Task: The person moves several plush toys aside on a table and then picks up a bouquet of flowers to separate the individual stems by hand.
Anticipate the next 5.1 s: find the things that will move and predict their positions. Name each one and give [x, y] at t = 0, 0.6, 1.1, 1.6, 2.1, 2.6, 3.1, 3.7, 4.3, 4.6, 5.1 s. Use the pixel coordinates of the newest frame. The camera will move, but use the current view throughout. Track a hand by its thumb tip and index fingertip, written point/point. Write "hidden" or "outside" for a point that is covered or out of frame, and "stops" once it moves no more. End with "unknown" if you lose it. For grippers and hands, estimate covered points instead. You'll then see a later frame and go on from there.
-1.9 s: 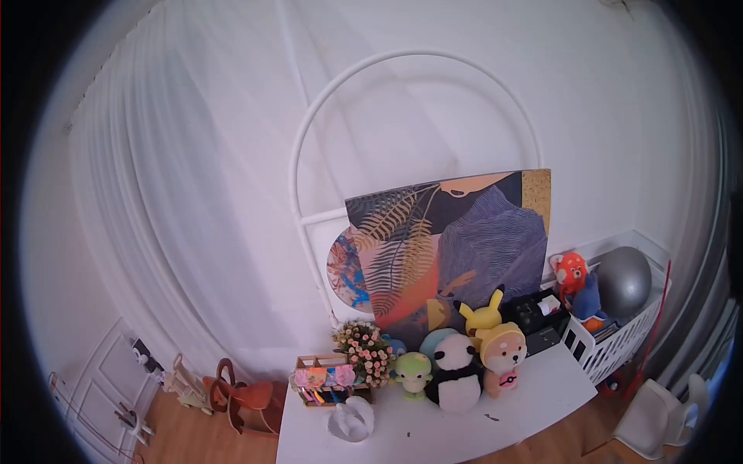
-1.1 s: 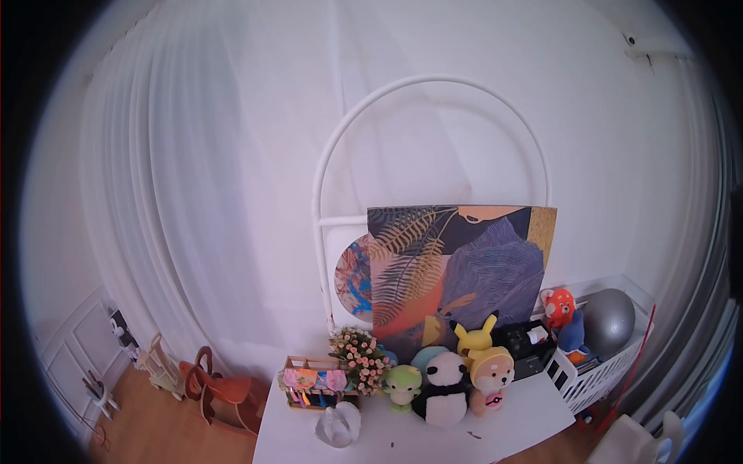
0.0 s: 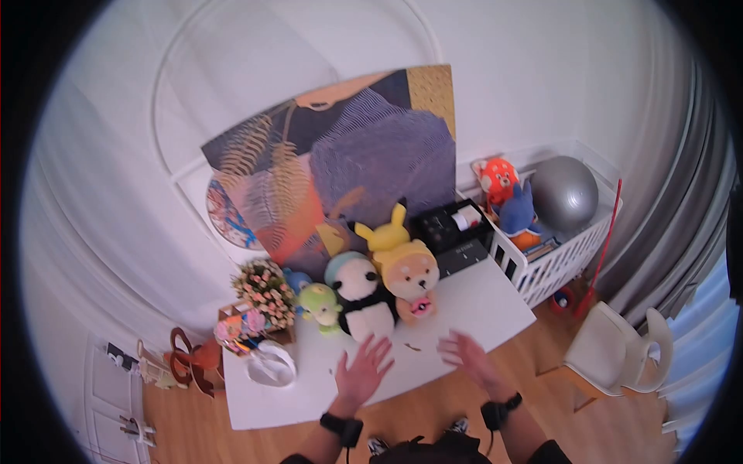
left hand: [344, 349]/[373, 334] [352, 321]/[378, 295] [331, 288]/[360, 260] unknown
right hand: [466, 346]/[451, 334] [482, 291]/[448, 284] [456, 260]/[421, 253] [435, 253]/[403, 250] [443, 246]/[414, 247] [457, 250]/[428, 251] [475, 244]/[445, 243] [481, 234]/[450, 233] [475, 226]/[444, 226] [474, 227]/[444, 225] [495, 218]/[470, 214]

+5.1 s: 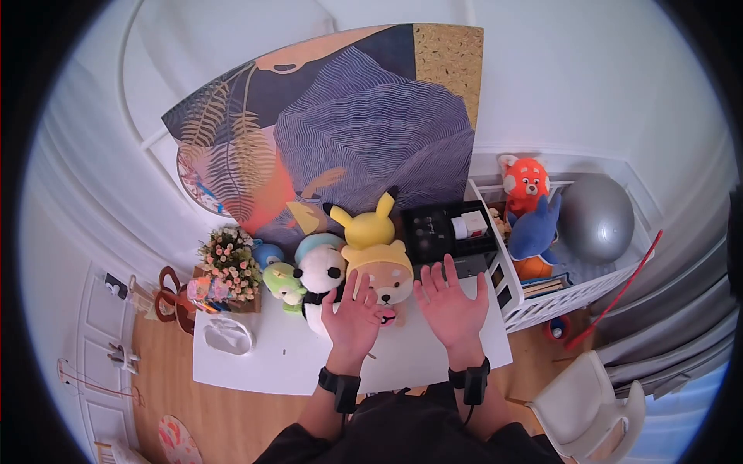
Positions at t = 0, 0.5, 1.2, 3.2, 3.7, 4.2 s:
left hand: [336, 289]/[354, 274] [367, 348]/[373, 350] outside unknown
right hand: [480, 271]/[447, 255] [480, 295]/[477, 310] [515, 398]/[523, 394] unknown

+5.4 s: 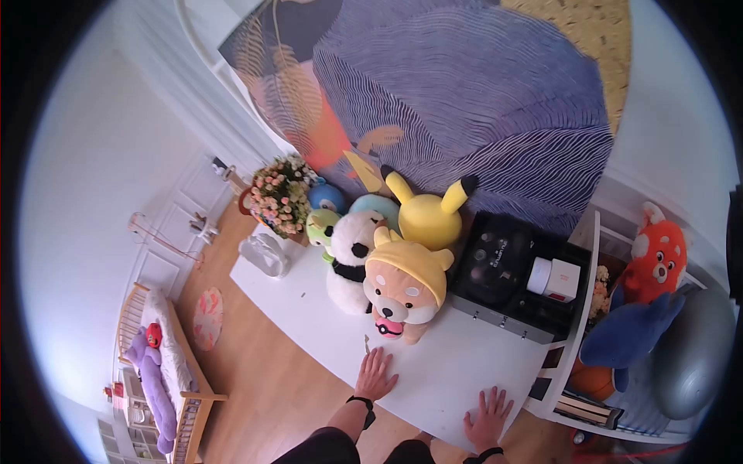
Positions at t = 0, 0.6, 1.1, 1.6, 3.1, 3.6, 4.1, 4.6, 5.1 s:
panda plush: [351, 261] [351, 261] [351, 261] [351, 261] [336, 347] [348, 393] [507, 386] [512, 387] [499, 386]
left hand: [396, 374]/[390, 355] [390, 376]/[389, 354] [394, 377]/[392, 355] [413, 377]/[402, 359] [328, 367]/[314, 337] [322, 393]/[334, 367] [469, 396]/[501, 363] [479, 400]/[473, 359] [484, 390]/[495, 364]
right hand: [469, 415]/[484, 394] [472, 412]/[486, 393] [472, 413]/[486, 392] [484, 427]/[483, 418] [456, 419]/[469, 412] [445, 441]/[462, 428] [456, 416]/[470, 403] [483, 440]/[490, 429] [501, 427]/[527, 401]

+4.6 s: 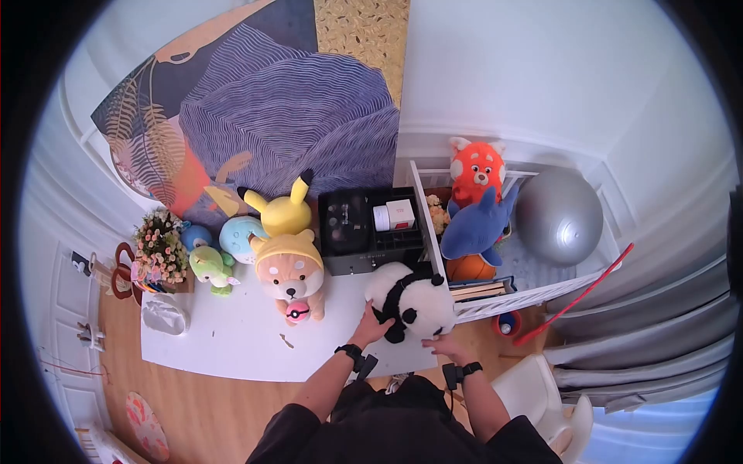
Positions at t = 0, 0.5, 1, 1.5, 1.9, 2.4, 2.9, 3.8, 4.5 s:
panda plush: [410, 302] [396, 297] [386, 308] [386, 303] [383, 305] [374, 308] [367, 304] [377, 308] [377, 308]
shiba plush with yellow hood: [290, 275] [290, 275] [290, 275] [290, 275] [290, 275] [290, 275] [290, 275] [272, 275] [293, 345]
left hand: [392, 321]/[369, 298] [389, 307]/[384, 286] [379, 308]/[373, 284] [379, 303]/[364, 296] [373, 311]/[360, 303] [338, 328]/[338, 322] [263, 326]/[263, 322] [271, 264]/[254, 229] [275, 341]/[261, 332]
right hand: [419, 347]/[419, 340] [416, 313]/[421, 290] [404, 325]/[410, 301] [405, 309]/[405, 303] [387, 327]/[398, 293] [370, 326]/[373, 294] [344, 306]/[353, 280] [339, 347]/[339, 336] [330, 360]/[330, 346]

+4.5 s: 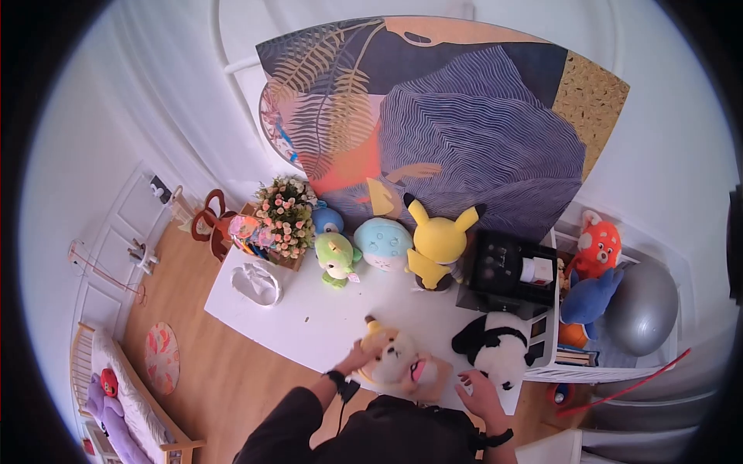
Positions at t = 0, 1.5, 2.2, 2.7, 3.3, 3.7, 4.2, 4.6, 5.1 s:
shiba plush with yellow hood: [397, 360] [349, 355] [349, 355] [368, 348] [360, 333] stops
green dinosaur plush: [337, 258] [331, 260] [288, 325] [265, 318] stops
round light blue and white plush: [383, 244] [383, 244] [383, 244] [383, 244] [379, 242] [377, 267] [317, 353] stops
Pikachu plush: [438, 247] [438, 247] [438, 247] [438, 247] [438, 247] [438, 247] [434, 244] [423, 271] [353, 311]
white headset: [257, 283] [240, 287] [224, 285] stops
left hand: [379, 350]/[361, 335] [221, 286]/[217, 279] [291, 341]/[291, 314] [280, 342]/[280, 316] [279, 345]/[278, 334] [274, 353]/[272, 337] [311, 353]/[310, 327] [297, 346]/[292, 325] [304, 351]/[302, 329]
right hand: [458, 388]/[463, 376] [332, 256]/[343, 249] [341, 335]/[347, 324] [376, 377]/[370, 356] [374, 247]/[387, 222] [368, 267]/[379, 260] [409, 242]/[431, 229] [404, 251]/[421, 241] [394, 313]/[404, 302]

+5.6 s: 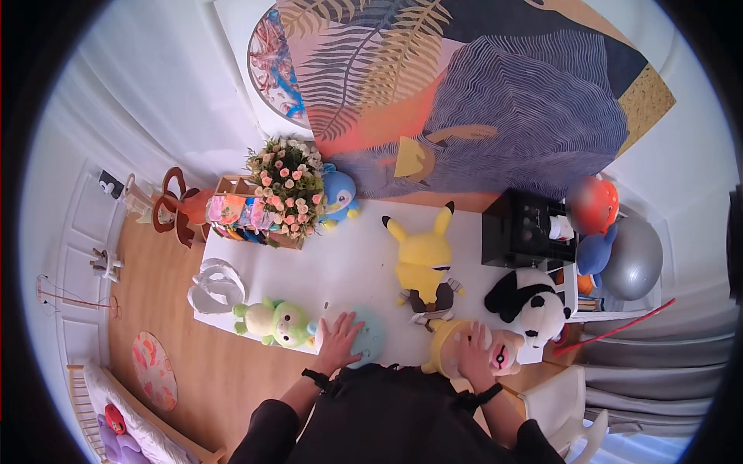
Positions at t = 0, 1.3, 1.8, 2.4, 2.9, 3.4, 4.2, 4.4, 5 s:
shiba plush with yellow hood: [471, 351] [472, 349] [421, 348] [421, 348] [421, 348] [421, 348] [503, 353] [507, 350] [499, 336]
Pikachu plush: [425, 264] [425, 264] [425, 264] [425, 264] [425, 264] [425, 264] [392, 293] [388, 286] [388, 286]
blue penguin plush: [337, 195] [337, 195] [337, 195] [337, 201] [405, 199] [443, 329] [443, 329] [434, 235] [446, 243]
left hand: [360, 356]/[359, 323] [333, 347]/[328, 333] [281, 346]/[262, 329] [270, 379]/[257, 364] [269, 327]/[255, 309] [264, 98]/[246, 88] [398, 275]/[394, 254] [421, 268]/[411, 251] [453, 253]/[445, 260]
right hand: [454, 356]/[465, 328] [463, 362]/[472, 327] [368, 252]/[367, 221] [335, 216]/[336, 184] [413, 224]/[437, 194] [476, 340]/[499, 319] [467, 370]/[493, 344] [468, 367]/[491, 343] [471, 351]/[490, 333]

